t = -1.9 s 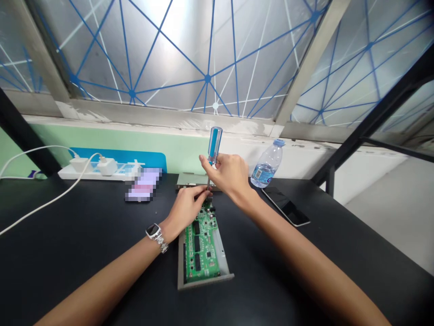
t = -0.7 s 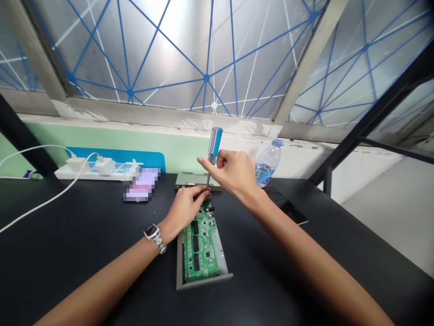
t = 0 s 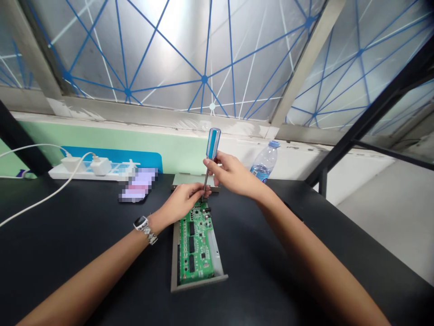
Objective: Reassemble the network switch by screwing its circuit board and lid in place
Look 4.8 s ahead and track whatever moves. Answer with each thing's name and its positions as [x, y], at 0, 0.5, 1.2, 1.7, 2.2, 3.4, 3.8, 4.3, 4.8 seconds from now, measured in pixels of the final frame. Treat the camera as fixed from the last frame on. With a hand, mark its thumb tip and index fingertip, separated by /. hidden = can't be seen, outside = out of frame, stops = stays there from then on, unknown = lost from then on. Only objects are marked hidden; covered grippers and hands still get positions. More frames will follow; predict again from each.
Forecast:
right hand: [204, 161]/[210, 168] [202, 181]/[206, 184] [205, 182]/[202, 184] [197, 178]/[200, 187] [199, 178]/[208, 180] [197, 183]/[199, 182] [204, 181]/[208, 181] [199, 183]/[199, 183] [202, 178]/[208, 178]

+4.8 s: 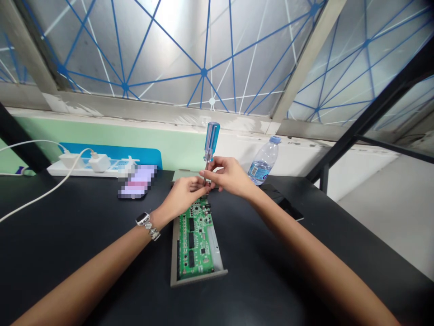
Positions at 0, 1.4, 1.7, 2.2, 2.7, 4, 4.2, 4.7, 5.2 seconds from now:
blue-handled screwdriver: [207, 160] [208, 160] [208, 159] [237, 160] [241, 191] [239, 196] stops
small silver screw: hidden hidden hidden hidden [195, 207] [193, 205] [193, 204] [171, 196] hidden
left hand: [211, 188]/[211, 190] [205, 188]/[206, 190] [204, 188]/[206, 190] [182, 201]/[185, 203] [185, 211]/[188, 213] [188, 207]/[188, 211] [186, 206]/[188, 211] [169, 199]/[169, 201] [150, 205]/[151, 210]
right hand: [201, 174]/[207, 174] [202, 175]/[202, 174] [204, 179]/[207, 183] [222, 174]/[224, 175] [223, 196]/[233, 195] [223, 198]/[230, 196] [223, 198]/[228, 199] [227, 196]/[233, 196] [222, 198]/[228, 200]

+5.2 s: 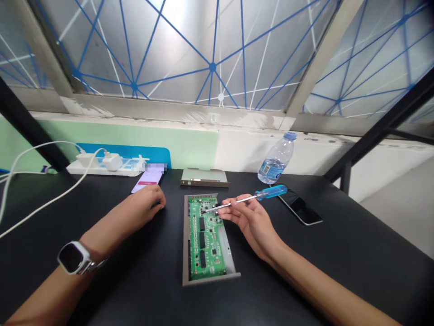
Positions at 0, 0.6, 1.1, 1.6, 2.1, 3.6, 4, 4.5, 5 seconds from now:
blue-handled screwdriver: [252, 197] [252, 192] [212, 146] [204, 157] [206, 160] stops
open switch chassis with green circuit board: [207, 239] [208, 239] [219, 239] stops
left hand: [159, 204]/[160, 209] [184, 221]/[194, 213] [207, 194]/[212, 187] [205, 192]/[210, 189] [205, 194]/[209, 192] [205, 206]/[204, 189] [200, 212]/[205, 195] stops
right hand: [233, 199]/[238, 201] [233, 197]/[241, 196] [202, 167]/[207, 167] [197, 173]/[201, 177] [199, 174]/[196, 172] [202, 160]/[215, 171] [204, 158]/[215, 169] [203, 161]/[215, 168] [202, 162]/[215, 168]

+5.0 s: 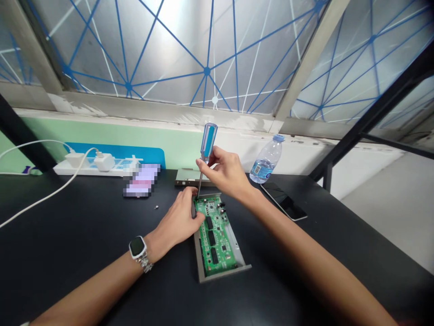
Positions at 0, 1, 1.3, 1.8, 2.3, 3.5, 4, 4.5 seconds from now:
left hand: [196, 212]/[199, 194] [200, 210]/[203, 192] [201, 191]/[208, 182] [200, 188]/[206, 187] stops
right hand: [198, 162]/[210, 167] [200, 162]/[201, 162] [201, 160]/[198, 161] [195, 159]/[212, 166] [196, 159]/[210, 167] [201, 159]/[211, 169] [198, 161]/[206, 167] [197, 160]/[210, 169]

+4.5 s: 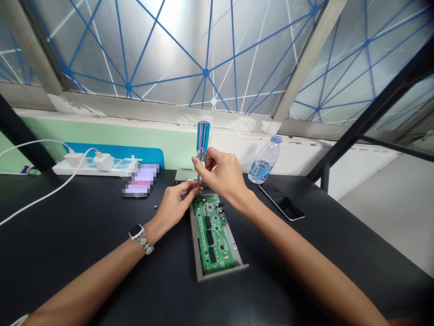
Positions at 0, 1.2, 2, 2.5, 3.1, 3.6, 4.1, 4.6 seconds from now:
left hand: [198, 189]/[203, 185] [200, 188]/[200, 188] [199, 190]/[201, 188] [200, 189]/[199, 195] [198, 189]/[199, 187] [204, 189]/[203, 194] [198, 189]/[198, 189] [203, 190]/[202, 191]
right hand: [195, 159]/[208, 169] [195, 175]/[195, 173] [198, 175]/[199, 173] [190, 178]/[189, 178] [197, 173]/[198, 173] [189, 175]/[190, 179] [194, 175]/[195, 175] [192, 175]/[199, 181]

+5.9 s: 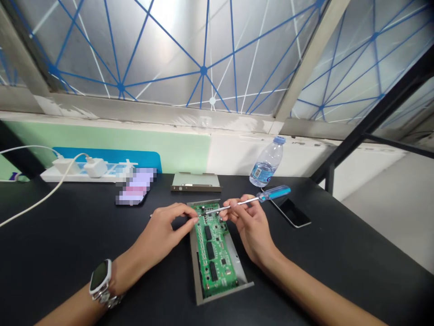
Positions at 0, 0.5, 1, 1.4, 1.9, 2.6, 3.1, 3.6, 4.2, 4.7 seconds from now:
blue-handled screwdriver: [255, 199] [252, 200] [250, 199] [248, 199] [252, 199] [242, 203] [241, 203] [259, 193] [279, 186] [287, 183]
open switch chassis with green circuit board: [216, 251] [216, 251] [216, 251] [216, 251] [216, 251] [216, 251] [216, 251] [216, 250] [203, 259] [207, 261]
small silver screw: [203, 214] [202, 215] [200, 216] [195, 212] [186, 203] hidden hidden hidden [156, 217] [156, 217]
left hand: [195, 219]/[197, 220] [196, 219]/[198, 221] [194, 218]/[196, 221] [191, 212]/[193, 214] [180, 205]/[182, 206] [152, 213]/[152, 217] [163, 212]/[171, 209] [187, 255]/[178, 246] [226, 243]/[220, 250] [208, 205]/[209, 206]
right hand: [233, 201]/[244, 203] [231, 203]/[243, 204] [232, 202]/[241, 202] [229, 203]/[236, 201] [233, 199]/[237, 201] [226, 207]/[229, 210] [225, 207]/[229, 211] [239, 196]/[243, 199] [255, 186]/[258, 188] [263, 181]/[266, 182]

